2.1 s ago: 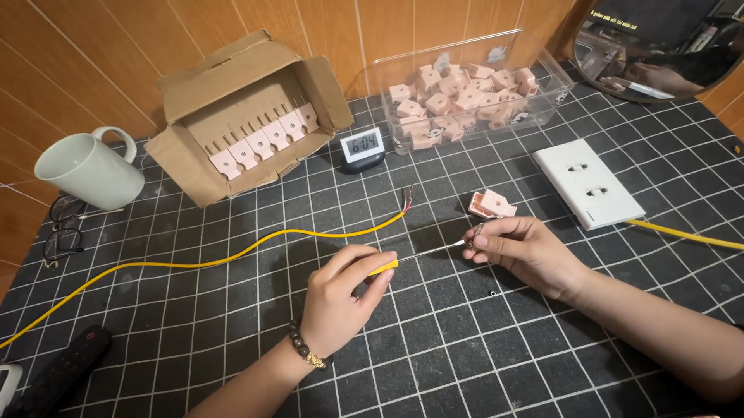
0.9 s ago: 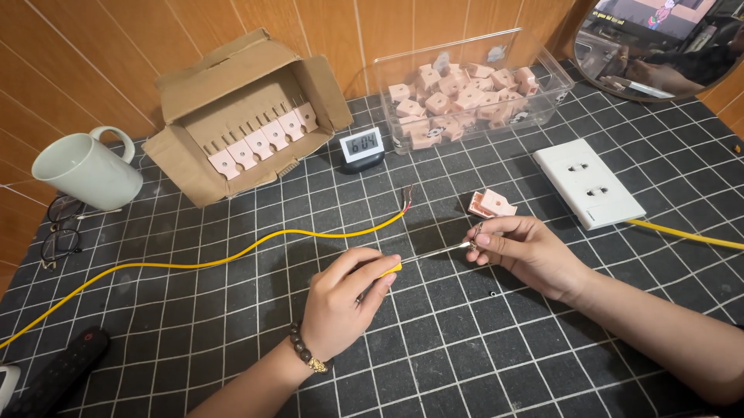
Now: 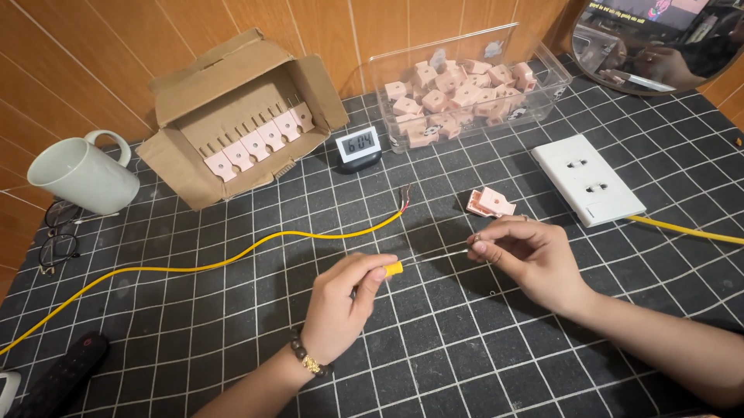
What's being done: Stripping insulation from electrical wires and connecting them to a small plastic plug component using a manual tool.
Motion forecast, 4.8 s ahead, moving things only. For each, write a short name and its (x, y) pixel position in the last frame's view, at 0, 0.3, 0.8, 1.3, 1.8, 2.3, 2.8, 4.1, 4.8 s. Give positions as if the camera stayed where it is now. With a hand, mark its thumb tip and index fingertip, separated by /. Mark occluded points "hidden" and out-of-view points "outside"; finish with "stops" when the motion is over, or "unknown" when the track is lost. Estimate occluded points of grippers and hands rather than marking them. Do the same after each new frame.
small metal plug prong: (474, 242) (472, 238) (472, 240) (470, 240) (470, 238) (476, 233) (465, 245) (449, 245) (449, 245)
left hand: (380, 270)/(395, 261) (389, 278)/(399, 257) (380, 273)/(400, 270) (397, 286)/(395, 265) (384, 274)/(391, 264) (378, 271)/(388, 263) (377, 272)/(387, 267) (378, 271)/(387, 261) (390, 277)/(396, 265)
right hand: (477, 252)/(472, 244) (478, 248)/(472, 239) (477, 247)/(471, 241) (474, 247)/(468, 242) (472, 246)/(466, 239) (479, 234)/(475, 232) (467, 249)/(464, 243) (474, 243)/(470, 243) (483, 246)/(482, 248)

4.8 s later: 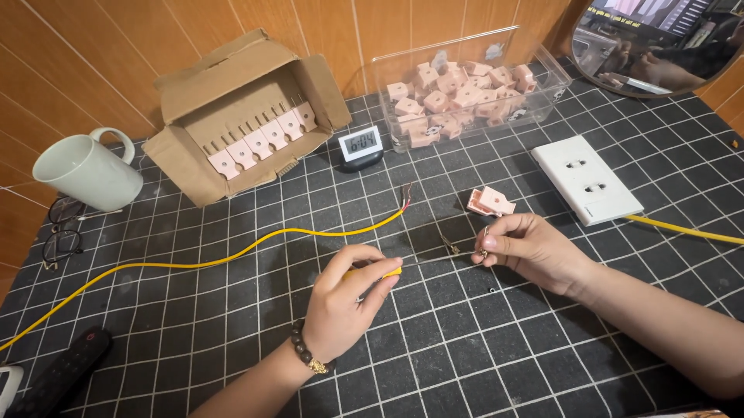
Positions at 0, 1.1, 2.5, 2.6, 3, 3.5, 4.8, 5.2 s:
yellow and blue screwdriver: (396, 271) (401, 278) (401, 275) (401, 277) (399, 275) (396, 268) (376, 256) (376, 256)
yellow cable with stripped wire ends: (226, 260) (226, 260) (226, 260) (226, 260) (226, 260) (226, 260) (241, 299) (248, 309)
small metal plug prong: (485, 243) (475, 255) (479, 251) (478, 251) (476, 251) (476, 246) (470, 247) (478, 253)
left hand: (392, 274)/(398, 263) (388, 279)/(407, 281) (388, 273)/(401, 265) (389, 276)/(400, 271) (391, 275)/(397, 269) (397, 276)/(397, 259) (383, 273)/(400, 253) (396, 284)/(414, 275)
right hand: (484, 245)/(483, 247) (480, 257)/(475, 254) (476, 252)/(477, 250) (476, 251)/(477, 250) (475, 252)/(473, 250) (475, 250)/(472, 248) (472, 260)/(469, 250) (483, 246)/(470, 229)

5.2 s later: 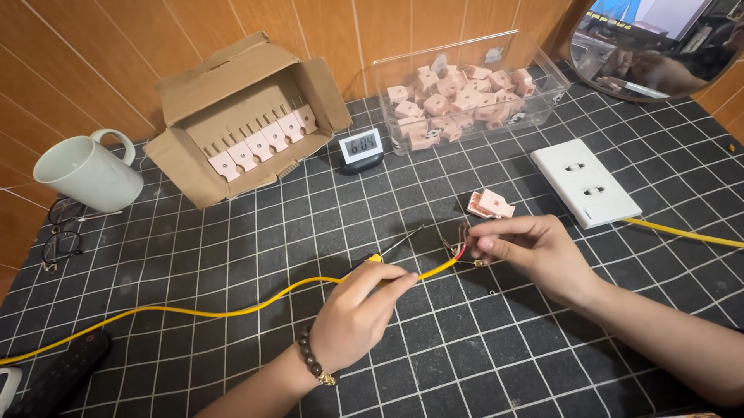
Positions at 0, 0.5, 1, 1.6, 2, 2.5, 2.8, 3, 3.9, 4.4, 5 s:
yellow and blue screwdriver: (375, 259) (375, 259) (375, 259) (375, 259) (375, 259) (375, 259) (375, 259) (375, 259) (375, 259) (375, 260) (391, 264)
small metal plug prong: (478, 255) (476, 249) (476, 252) (481, 263) (461, 247) (464, 248) (469, 253) (469, 254) (473, 251) (472, 247) (471, 243)
left hand: (397, 286)/(414, 277) (401, 287)/(422, 278) (402, 285)/(416, 276) (396, 279)/(404, 265) (398, 283)/(405, 272) (405, 289)/(411, 278) (407, 294)/(413, 283) (407, 295)/(415, 288) (411, 306)/(419, 298) (379, 268)/(376, 247) (382, 269)/(384, 260)
right hand: (483, 248)/(470, 232) (487, 245)/(476, 231) (482, 246)/(476, 253) (483, 275)/(497, 282) (472, 263)/(464, 241) (471, 256)/(464, 248) (475, 253)/(468, 256) (476, 255)/(471, 261) (480, 253)/(471, 252) (479, 246)/(468, 250) (477, 242)/(470, 245)

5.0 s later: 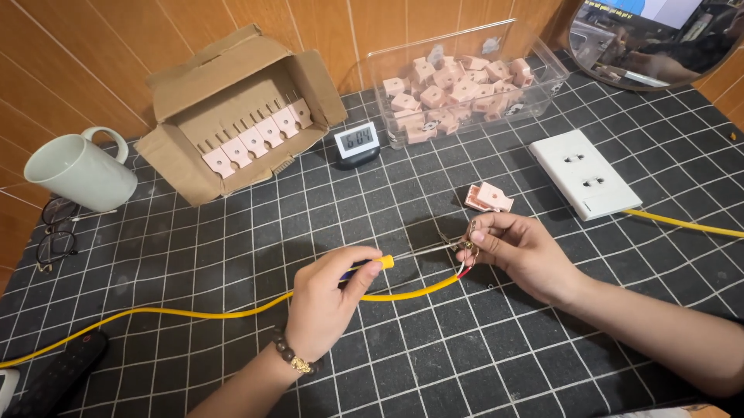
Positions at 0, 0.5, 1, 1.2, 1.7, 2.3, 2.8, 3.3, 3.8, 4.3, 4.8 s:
yellow and blue screwdriver: (386, 262) (393, 271) (401, 272) (399, 276) (406, 279) (395, 301) (394, 304) (395, 306) (396, 309) stops
small metal plug prong: (449, 242) (449, 242) (449, 242) (449, 242) (449, 242) hidden hidden (470, 231) (474, 232) stops
small metal plug prong: (468, 238) (469, 242) (468, 242) (467, 244) (469, 243) (459, 229) stops
left hand: (377, 267)/(380, 258) (389, 276)/(385, 269) (392, 282)/(406, 276) (403, 288)/(399, 270) (395, 287)/(406, 277) (409, 292)/(398, 292) (408, 293)/(399, 295) (406, 295)/(401, 298) (410, 296)/(402, 297) stops
right hand: (475, 237)/(468, 240) (471, 242)/(465, 249) (471, 242)/(467, 249) (470, 243)/(467, 252) (469, 242)/(468, 252) (478, 234)/(466, 218) (471, 259)/(461, 254) (477, 233)/(473, 229) (478, 235)/(464, 223) (476, 238)/(466, 228) (483, 233)/(471, 224)

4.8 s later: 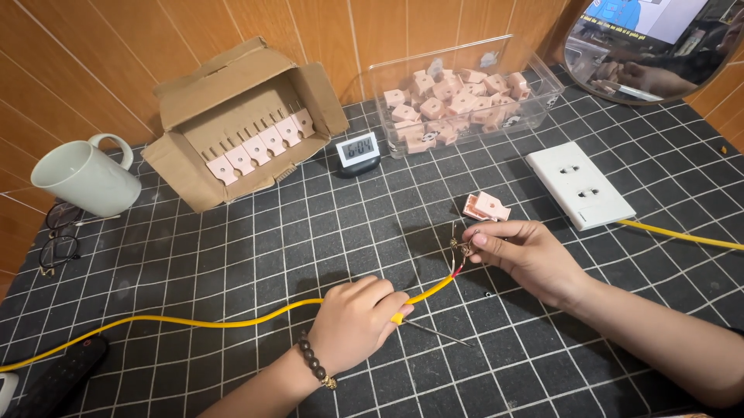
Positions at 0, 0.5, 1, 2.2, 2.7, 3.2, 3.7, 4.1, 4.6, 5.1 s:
yellow and blue screwdriver: (398, 318) (400, 322) (395, 306) (389, 301) (394, 274) (388, 276) (394, 276) (392, 283) (395, 282) (394, 288)
small metal plug prong: (468, 245) (467, 248) (464, 252) (468, 248) (470, 248) (465, 252) (464, 254) (462, 258) stops
small metal plug prong: (453, 237) (457, 241) (449, 236) (451, 236) (450, 235) (450, 239) (452, 241) (453, 245) (455, 247) (455, 253)
left hand: (409, 305)/(399, 306) (410, 308)/(401, 310) (401, 302)/(399, 300) (400, 299)/(396, 291) (384, 285)/(385, 268) (378, 282)/(380, 272) (378, 288)/(400, 286) (388, 292)/(388, 268) (392, 289)/(395, 284) (398, 296)/(398, 284)
right hand: (480, 241)/(468, 233) (471, 253)/(461, 239) (475, 248)/(458, 242) (472, 247)/(455, 252) (473, 253)/(464, 252) (473, 259)/(462, 253) (468, 259)/(459, 256) (467, 263)/(457, 258) (464, 264)/(457, 261) (463, 272)/(455, 268)

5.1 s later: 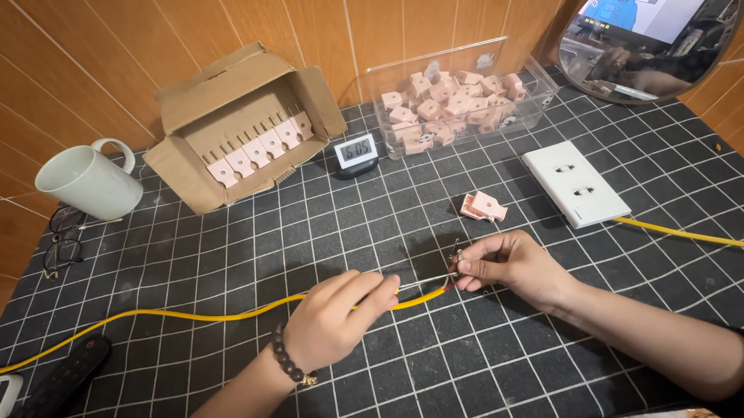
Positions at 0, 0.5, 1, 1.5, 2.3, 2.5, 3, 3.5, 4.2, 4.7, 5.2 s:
yellow and blue screwdriver: (392, 286) (372, 261) (372, 262) (372, 262) (372, 262) (372, 262) (372, 262) (372, 262) (372, 262) (372, 262) hidden
yellow cable with stripped wire ends: (246, 315) (247, 313) (246, 315) (243, 316) (250, 328) (251, 328) (250, 331) (253, 330) (255, 333) (254, 342) (250, 339)
small metal plug prong: (458, 260) (457, 257) (458, 255) (451, 248) (461, 241) (464, 245) (461, 250) (465, 248) (467, 249) (473, 241) (474, 236)
pink plastic plug housing half: (487, 206) (487, 206) (487, 206) (483, 207) (469, 250) (466, 257) (462, 263) (460, 260) (462, 265) (465, 260) (465, 257)
left hand: (395, 293)/(395, 281) (373, 267)/(376, 259) (407, 302)/(411, 294) (407, 303)/(409, 298) (410, 305)/(428, 286) (410, 307)/(429, 291) (405, 309)/(426, 295) (406, 306)/(426, 293) (410, 310)/(428, 295) (415, 318)/(441, 298) (457, 239)/(454, 229)
right hand: (461, 270)/(453, 266) (457, 258)/(453, 255) (471, 256)/(459, 240) (486, 226)/(472, 200) (461, 261)/(451, 252) (458, 267)/(441, 254) (456, 265)/(434, 255) (452, 281)/(434, 256) (456, 262)/(435, 272) (463, 253)/(438, 243) (461, 243)/(441, 258)

